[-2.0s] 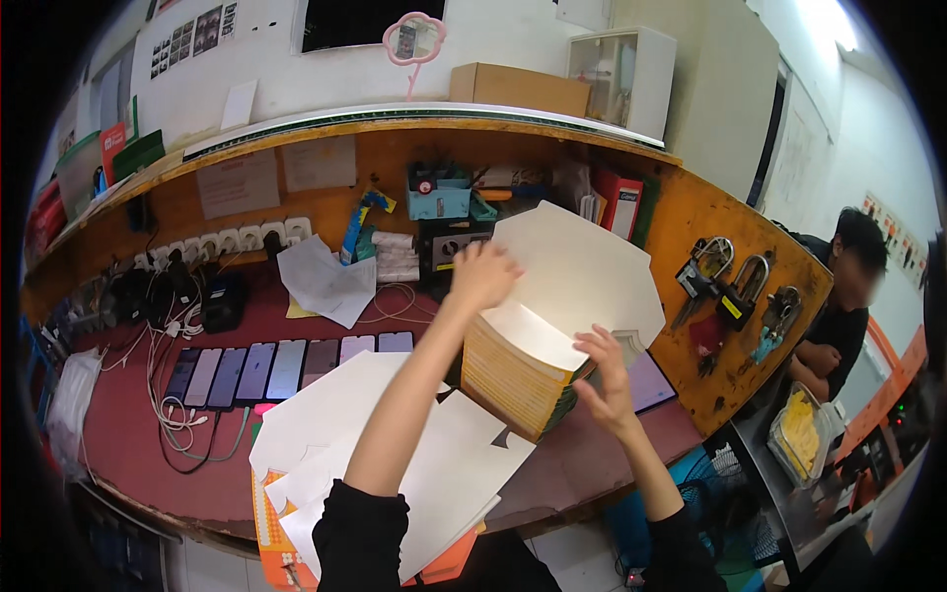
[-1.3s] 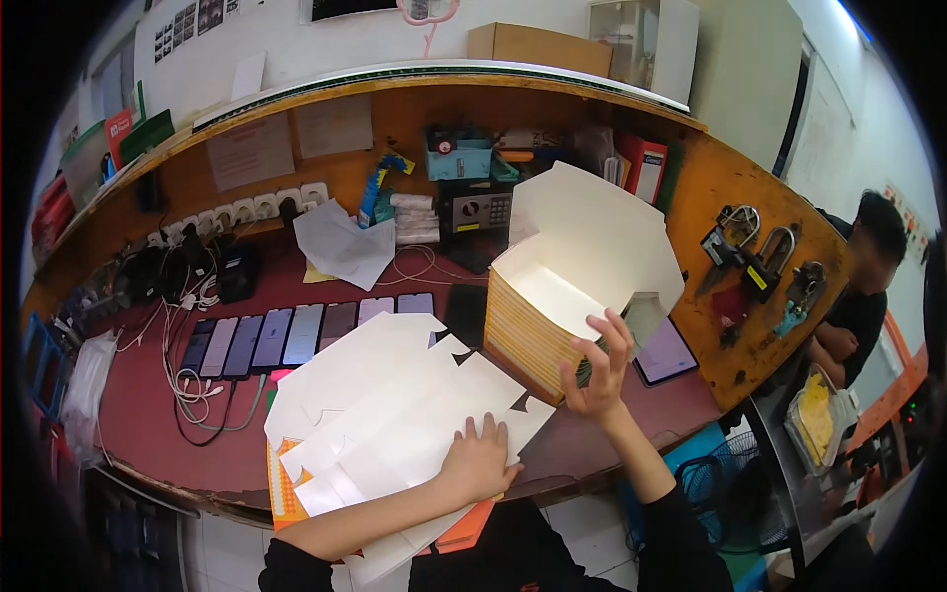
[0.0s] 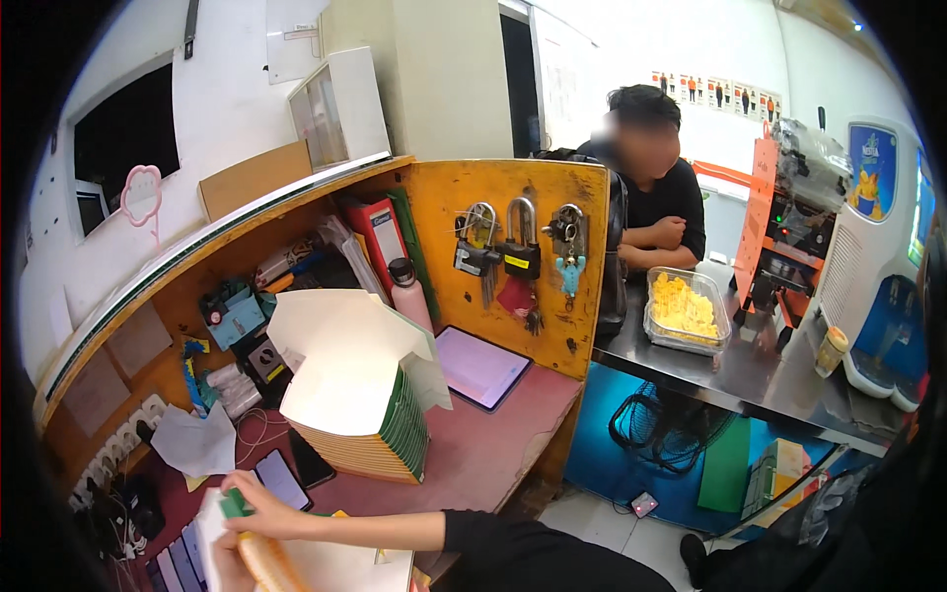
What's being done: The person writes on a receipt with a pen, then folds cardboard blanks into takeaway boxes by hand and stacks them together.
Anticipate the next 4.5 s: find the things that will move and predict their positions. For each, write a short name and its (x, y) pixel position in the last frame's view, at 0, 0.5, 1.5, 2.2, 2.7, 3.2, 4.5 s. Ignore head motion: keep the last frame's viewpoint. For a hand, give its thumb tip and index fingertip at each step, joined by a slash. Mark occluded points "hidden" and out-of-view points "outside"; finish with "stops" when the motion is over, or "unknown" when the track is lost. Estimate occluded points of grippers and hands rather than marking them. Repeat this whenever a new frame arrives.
orange, green and white cardboard takeaway box: (249, 551) (162, 511) (185, 506) (131, 445) (166, 459) (200, 469) (175, 423)
left hand: (229, 530)/(239, 534) (123, 515)/(120, 500) (164, 517)/(166, 493) (164, 555)/(148, 532) (173, 379)/(167, 347) (190, 459)/(187, 436) (211, 472)/(200, 444)
right hand: (231, 527)/(214, 481) outside/(145, 487) (271, 571)/(240, 539) (229, 489)/(178, 448) (221, 470)/(194, 391) (249, 483)/(203, 451) (242, 468)/(224, 417)

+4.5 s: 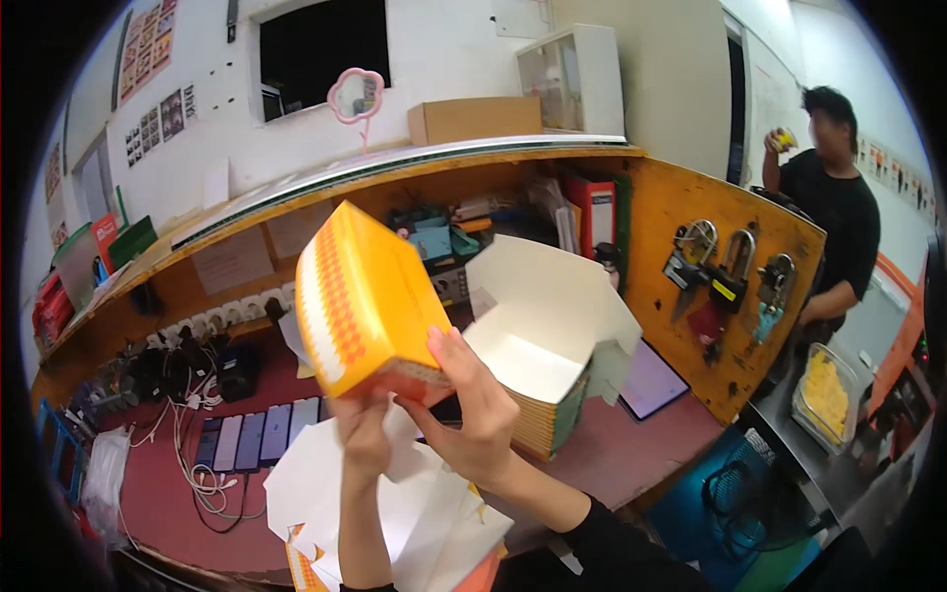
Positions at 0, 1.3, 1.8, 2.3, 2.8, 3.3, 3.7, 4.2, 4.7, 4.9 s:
orange, green and white cardboard takeaway box: (373, 318) (541, 319) (541, 325) (552, 327) (543, 329) stops
orange, green and white cardboard takeaway box: (407, 511) (407, 511) (407, 511) (407, 511) (276, 504) (245, 425) (290, 304) (323, 338) (344, 338) (280, 336)
left hand: (385, 379)/(386, 347) (594, 338)/(589, 325) (588, 351)/(586, 321) (515, 297)/(510, 300) (453, 399)/(426, 358) (292, 440)/(281, 390) (367, 424)/(335, 319) (339, 389)/(347, 341) (364, 364)/(366, 333) (374, 408)/(371, 372)
right hand: (421, 386)/(442, 334) (608, 382)/(589, 374) (609, 367)/(591, 358) (594, 381)/(593, 350) (563, 402)/(566, 378) (520, 460)/(515, 426) (401, 419)/(400, 344) (407, 482)/(399, 400) (404, 427)/(395, 391) (402, 396)/(390, 332)

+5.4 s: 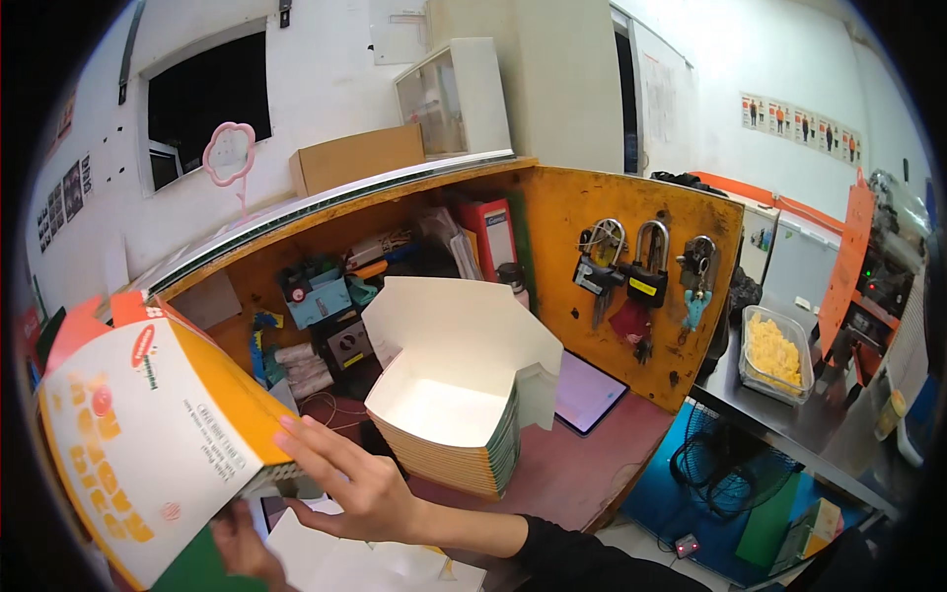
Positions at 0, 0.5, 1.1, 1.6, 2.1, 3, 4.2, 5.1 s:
orange, green and white cardboard takeaway box: (170, 437) (227, 453) (323, 452) (261, 443) (265, 450) (339, 423) (450, 349) (452, 358)
left hand: (233, 493)/(209, 460) (199, 545)/(186, 501) (326, 438)/(334, 414) (268, 446)/(252, 412) (248, 440)/(233, 415) (288, 469)/(301, 414) (517, 354)/(522, 348) (531, 381)/(525, 377)
right hand: (302, 484)/(286, 425) (312, 469)/(292, 381) (351, 464)/(326, 433) (320, 455)/(303, 451) (322, 490)/(306, 461) (364, 421)/(379, 330) (524, 420)/(512, 403) (529, 384)/(523, 369)

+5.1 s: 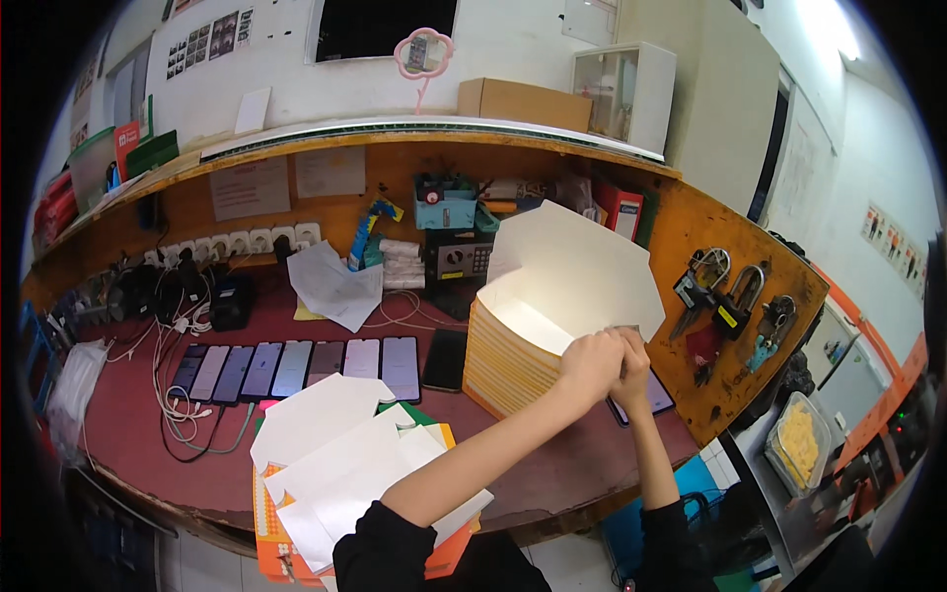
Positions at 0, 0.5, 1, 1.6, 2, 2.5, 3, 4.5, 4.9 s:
orange, green and white cardboard takeaway box: (352, 462) (352, 462) (355, 476) (361, 468) (397, 258) (286, 291) (358, 302) (427, 301) (373, 289)
left hand: (609, 349)/(605, 345) (495, 268)/(495, 272) (469, 525)/(464, 482) (380, 451)/(381, 446) (355, 430)/(350, 288) (307, 335)/(306, 284) (358, 298)/(362, 278) (402, 396)/(429, 355) (368, 296)/(369, 271)
right hand: (604, 353)/(606, 337) (556, 383)/(569, 343) (556, 390)/(583, 355) (495, 448)/(486, 429) (374, 422)/(417, 307) (411, 449)/(408, 359) (387, 379)/(390, 341) (487, 308)/(488, 289) (476, 351)/(427, 283)

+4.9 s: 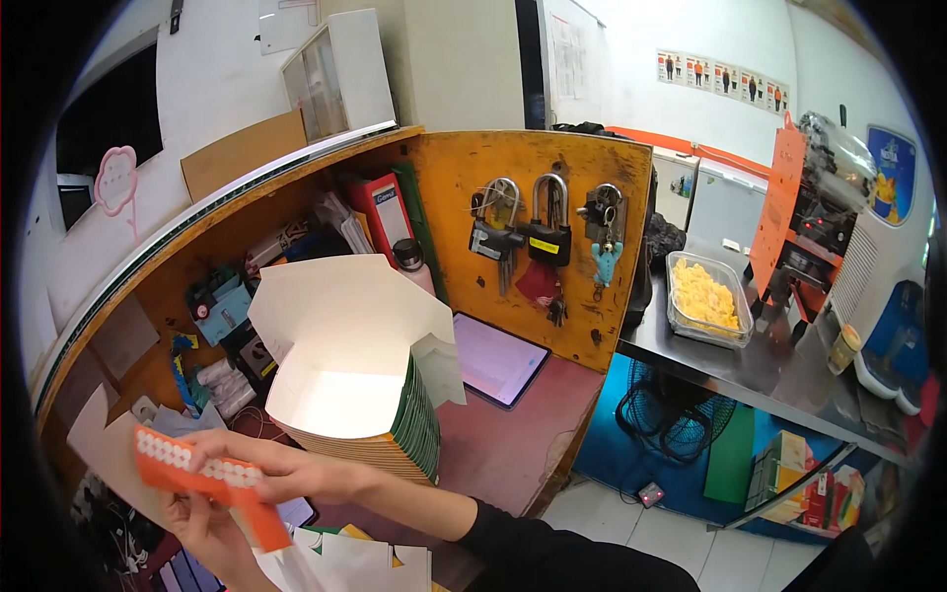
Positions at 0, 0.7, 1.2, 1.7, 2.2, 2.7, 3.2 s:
orange, green and white cardboard takeaway box: (185, 471) (169, 468) (161, 432) (161, 464) (272, 388) (321, 334) (331, 343)
left hand: (184, 483)/(174, 452) (143, 492)/(142, 470) (130, 561)/(128, 480) (223, 542)/(188, 500) (282, 469)/(257, 429) (387, 346)/(377, 316) (404, 374)/(383, 313)
right hand: (262, 517)/(191, 465) (227, 540)/(217, 524) (229, 474)/(200, 430) (244, 521)/(214, 449) (390, 301)/(366, 280) (432, 380)/(413, 380) (435, 394)/(414, 387)

